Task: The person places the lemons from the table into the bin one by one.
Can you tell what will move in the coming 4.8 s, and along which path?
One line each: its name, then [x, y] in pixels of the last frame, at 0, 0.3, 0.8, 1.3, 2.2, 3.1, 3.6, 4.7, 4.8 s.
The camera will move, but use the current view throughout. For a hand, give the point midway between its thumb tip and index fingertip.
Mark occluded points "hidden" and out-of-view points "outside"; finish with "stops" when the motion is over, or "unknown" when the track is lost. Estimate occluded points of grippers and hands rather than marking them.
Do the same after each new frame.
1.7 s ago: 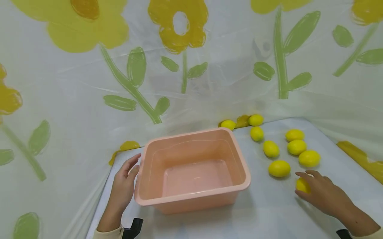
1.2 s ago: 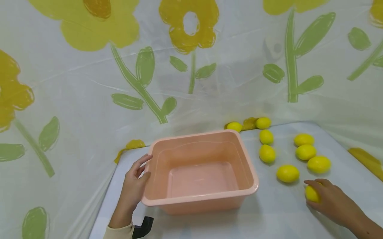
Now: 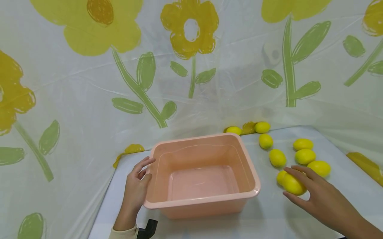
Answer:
yellow lemon: [294, 183] [290, 181] [282, 177] [266, 170] [240, 154] [209, 141] [201, 140] [183, 158] [183, 160]
right hand: [284, 185] [280, 182] [272, 180] [257, 173] [237, 156] [208, 145] [199, 145] [182, 165] [181, 168]

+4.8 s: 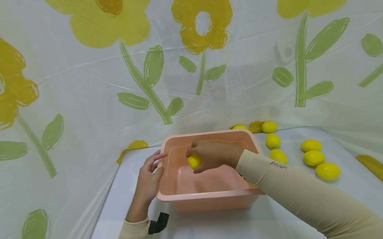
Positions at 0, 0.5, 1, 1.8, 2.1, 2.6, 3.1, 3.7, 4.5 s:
yellow lemon: [196, 161] [198, 164] [198, 169] [199, 172] [199, 174] [202, 178] stops
right hand: [189, 167] [194, 172] [195, 175] [197, 179] [195, 176] [194, 165] [206, 162] [234, 153] [277, 163]

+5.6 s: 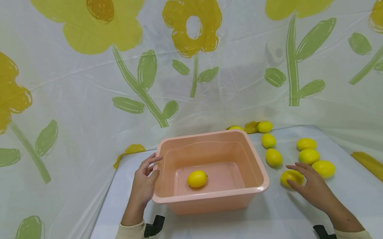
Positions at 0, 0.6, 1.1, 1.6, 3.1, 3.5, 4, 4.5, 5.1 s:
yellow lemon: [292, 179] [292, 179] [291, 178] [290, 179] [290, 178] [291, 172] [286, 167] [278, 160] [265, 160]
right hand: [286, 175] [284, 180] [286, 180] [285, 180] [284, 177] [284, 170] [280, 165] [272, 160] [257, 159]

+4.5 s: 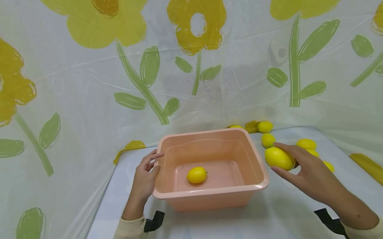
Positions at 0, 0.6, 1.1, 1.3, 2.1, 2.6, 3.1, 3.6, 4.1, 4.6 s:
yellow lemon: [280, 159] [267, 158] [258, 152] [255, 151] [234, 142] [224, 140] [216, 139] [207, 141] [199, 145] [193, 148]
right hand: [273, 159] [259, 158] [252, 154] [248, 153] [227, 144] [216, 143] [209, 141] [201, 143] [194, 147] [190, 153]

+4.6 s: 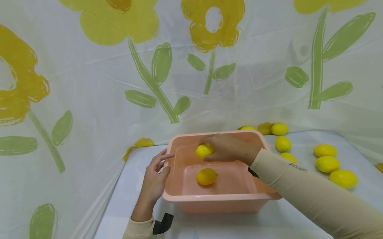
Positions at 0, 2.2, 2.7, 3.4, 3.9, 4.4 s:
yellow lemon: [205, 151] hidden hidden [219, 168] stops

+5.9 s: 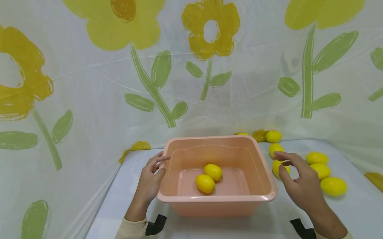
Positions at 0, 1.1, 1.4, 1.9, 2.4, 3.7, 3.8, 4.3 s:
right hand: [277, 160] [278, 164] [276, 165] [272, 167] [274, 168] stops

